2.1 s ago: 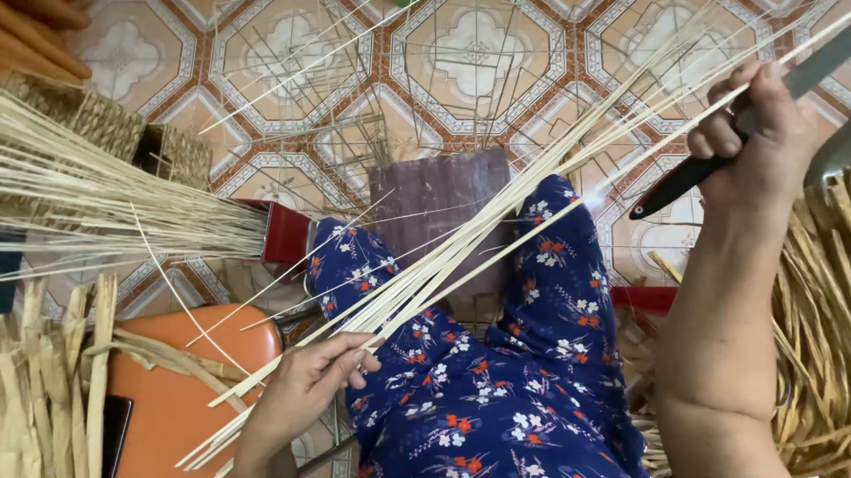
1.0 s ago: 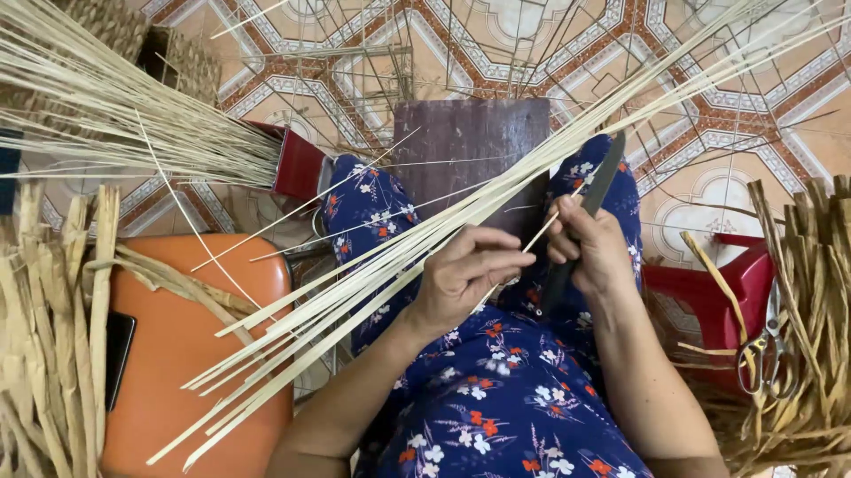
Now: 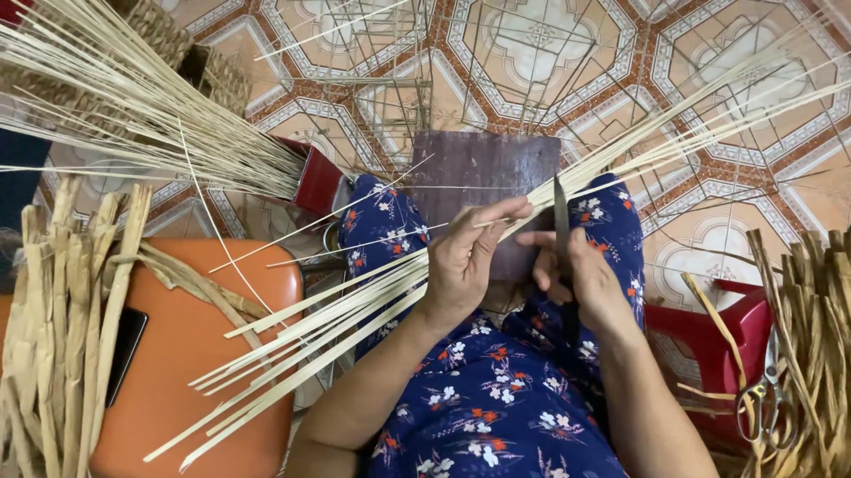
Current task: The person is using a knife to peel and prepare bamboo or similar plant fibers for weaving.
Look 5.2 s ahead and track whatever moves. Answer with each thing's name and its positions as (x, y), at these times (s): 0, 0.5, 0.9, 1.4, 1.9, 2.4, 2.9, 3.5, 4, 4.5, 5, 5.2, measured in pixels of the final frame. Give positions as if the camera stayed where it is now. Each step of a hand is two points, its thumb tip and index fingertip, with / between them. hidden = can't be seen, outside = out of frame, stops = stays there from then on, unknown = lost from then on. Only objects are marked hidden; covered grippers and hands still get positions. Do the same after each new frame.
black-handled knife: (565, 259) (548, 283) (531, 279) (538, 278) (532, 282) (530, 286) (535, 291) (538, 288) (535, 283) (537, 282) (521, 277) (516, 277)
long thin bamboo strip: (652, 199) (666, 208) (668, 213) (671, 204) (672, 205) (670, 206) (669, 202) (668, 203) (666, 201) (670, 218) (673, 197) (667, 197)
left hand: (503, 224)/(519, 200) (511, 234)/(526, 204) (512, 239)/(524, 220) (517, 243)/(528, 228) (516, 243)/(536, 220) (515, 249)/(535, 228) (511, 249)/(529, 235) (513, 251)/(523, 238) (505, 244)/(517, 229) (491, 243)/(496, 223) (490, 243)/(483, 241) (490, 245)/(482, 244)
right hand: (580, 228)/(527, 240) (559, 289)/(534, 230) (533, 285)/(519, 220) (539, 287)/(524, 226) (534, 288)/(519, 232) (534, 290)/(515, 240) (537, 290)/(516, 244) (543, 277)/(519, 244) (537, 270)/(517, 237) (540, 265)/(518, 237) (515, 284)/(509, 238) (510, 285)/(507, 233)

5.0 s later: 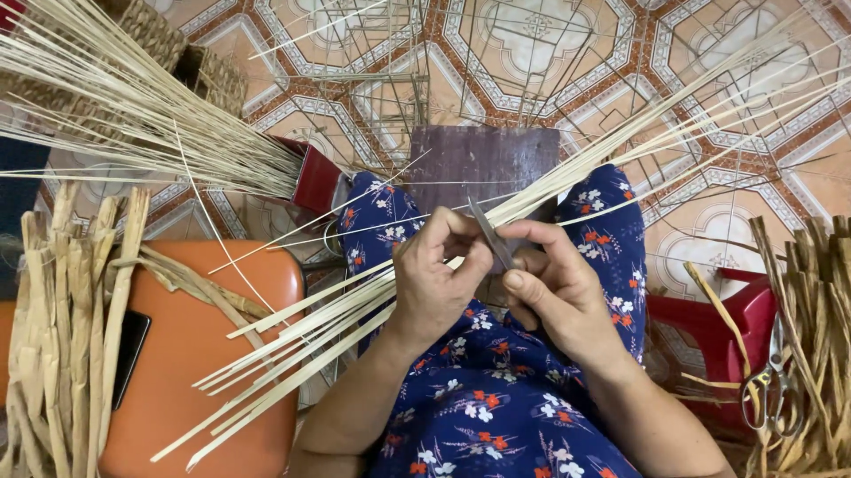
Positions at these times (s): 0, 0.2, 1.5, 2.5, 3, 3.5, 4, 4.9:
black-handled knife: (516, 270) (511, 269) (535, 271) (545, 263) (536, 278) (541, 286) (541, 285) (564, 262)
long thin bamboo strip: (665, 185) (659, 185) (662, 167) (613, 166) (596, 178) (588, 194) (580, 200) (566, 232)
left hand: (484, 236)/(477, 235) (485, 238)/(477, 237) (479, 253)/(476, 230) (422, 329)/(425, 330) (397, 348)/(407, 325) (494, 268)/(501, 274) (498, 283)/(499, 293) (424, 339)/(429, 320)
right hand: (511, 276)/(504, 231) (505, 277)/(502, 226) (511, 273)/(536, 242) (525, 264)/(539, 226) (515, 284)/(519, 236) (520, 287)/(525, 239) (530, 286)/(534, 243) (550, 257)/(551, 231)

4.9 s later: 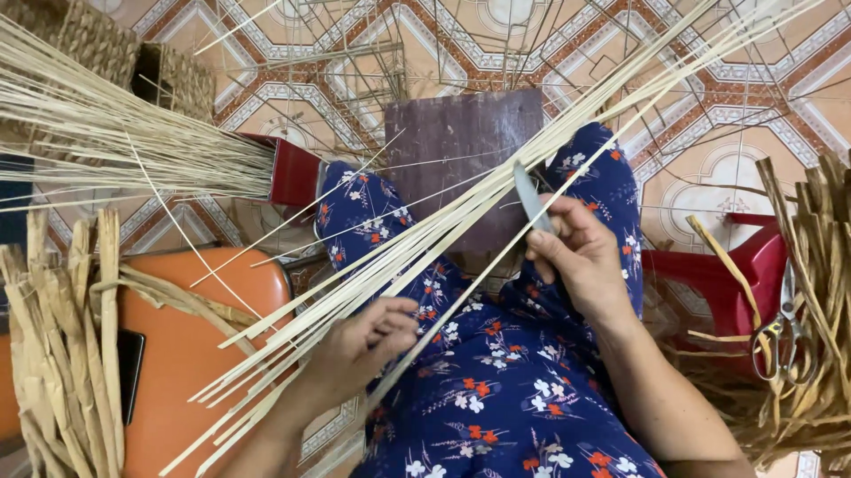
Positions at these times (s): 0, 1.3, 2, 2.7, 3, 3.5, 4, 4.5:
black-handled knife: (549, 238) (538, 238) (533, 242) (543, 234) (508, 256) (542, 238) (556, 230) (517, 255)
long thin bamboo strip: (548, 206) (525, 214) (518, 217) (513, 226) (488, 237) (509, 231) (502, 246) (495, 238)
left hand: (413, 333)/(419, 312) (375, 354)/(391, 355) (430, 297)/(446, 309) (382, 338)/(398, 339) (456, 276)/(474, 281) (419, 323)/(431, 340) (371, 358)/(382, 372) (456, 279)/(473, 296)
right hand: (534, 234)/(533, 206) (522, 231)/(519, 209) (512, 237)/(511, 212) (523, 230)/(525, 204) (486, 256)/(485, 231) (523, 234)/(522, 209) (539, 226)/(541, 201) (494, 257)/(493, 230)

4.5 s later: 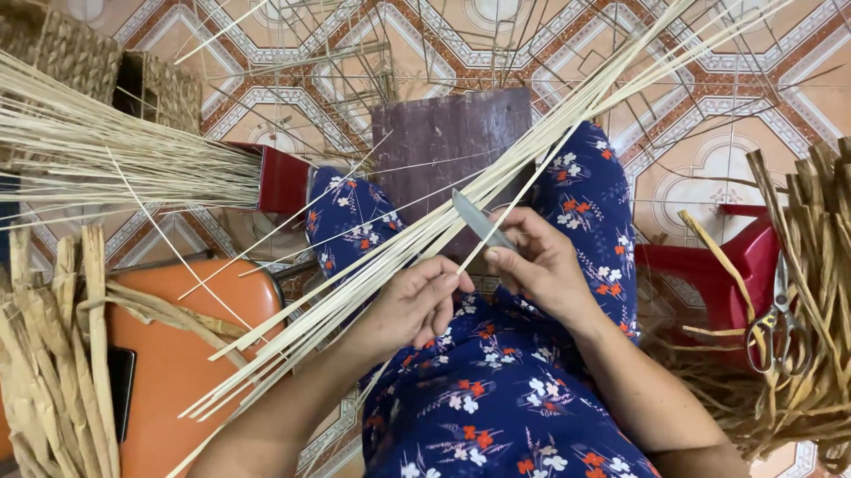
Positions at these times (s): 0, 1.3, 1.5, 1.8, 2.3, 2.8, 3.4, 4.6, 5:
black-handled knife: (512, 250) (521, 252) (525, 251) (529, 245) (538, 234) (539, 233) (538, 234) (527, 248) (548, 226)
long thin bamboo strip: (489, 234) (487, 247) (493, 247) (490, 253) (483, 266) (476, 277) (480, 273) (484, 264) (483, 280)
left hand: (450, 276)/(468, 292) (455, 286)/(475, 290) (477, 258)/(491, 278) (464, 282)/(477, 304) (442, 314)/(455, 338) (439, 310)/(458, 319) (459, 294)/(473, 311) (470, 280)/(486, 293) (451, 314)/(466, 328)
right hand: (488, 253)/(487, 225) (497, 256)/(496, 226) (501, 256)/(498, 225) (507, 250)/(502, 219) (519, 235)/(515, 204) (519, 236)/(518, 208) (517, 237)/(513, 208) (509, 249)/(504, 222) (531, 225)/(527, 199)

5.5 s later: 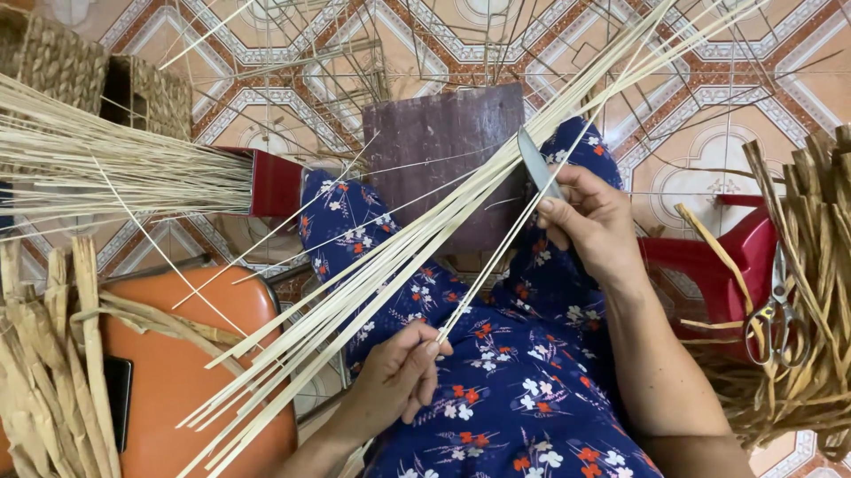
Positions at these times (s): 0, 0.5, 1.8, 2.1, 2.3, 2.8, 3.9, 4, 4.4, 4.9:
black-handled knife: (557, 200) (528, 223) (595, 185) (638, 164) (679, 161) (527, 238) (584, 174) (607, 160) (742, 38) (459, 71)
long thin bamboo strip: (476, 285) (480, 258) (465, 306) (438, 323) (406, 327) (484, 257) (520, 212) (535, 198) (489, 43) outside
left hand: (430, 338)/(446, 353) (474, 261)/(495, 272) (431, 340)/(447, 354) (418, 348)/(434, 362) (398, 337)/(417, 345) (473, 267)/(486, 281) (492, 238)/(509, 236) (506, 227)/(524, 223) (429, 91)/(450, 101) outside
right hand: (544, 200)/(539, 177) (507, 228)/(501, 201) (579, 175)/(578, 154) (626, 148)/(629, 127) (682, 129)/(676, 117) (502, 238)/(487, 229) (564, 154)/(538, 149) (599, 127)/(577, 137) outside (455, 37)/(416, 36)

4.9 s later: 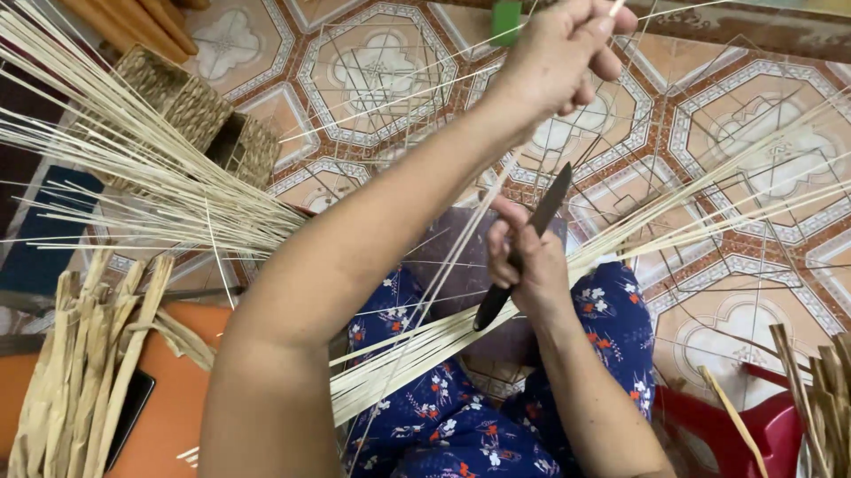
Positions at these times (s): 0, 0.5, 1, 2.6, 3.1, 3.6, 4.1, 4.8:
black-handled knife: (524, 247) (643, 208) (659, 196) (707, 148) (672, 150) (676, 153) (656, 150) (607, 181)
long thin bamboo strip: (505, 173) (572, 202) (504, 199) hidden hidden hidden (381, 101) (398, 90)
left hand: (606, 22)/(627, 31) (595, 112)/(589, 128) (454, 230)/(468, 236) unknown
right hand: (529, 225)/(494, 204) (636, 178)/(616, 188) (688, 150)/(669, 161) (733, 102)/(718, 90) (676, 106)/(664, 101) (677, 115)/(667, 107) (655, 110)/(643, 106) (610, 118)/(609, 123)

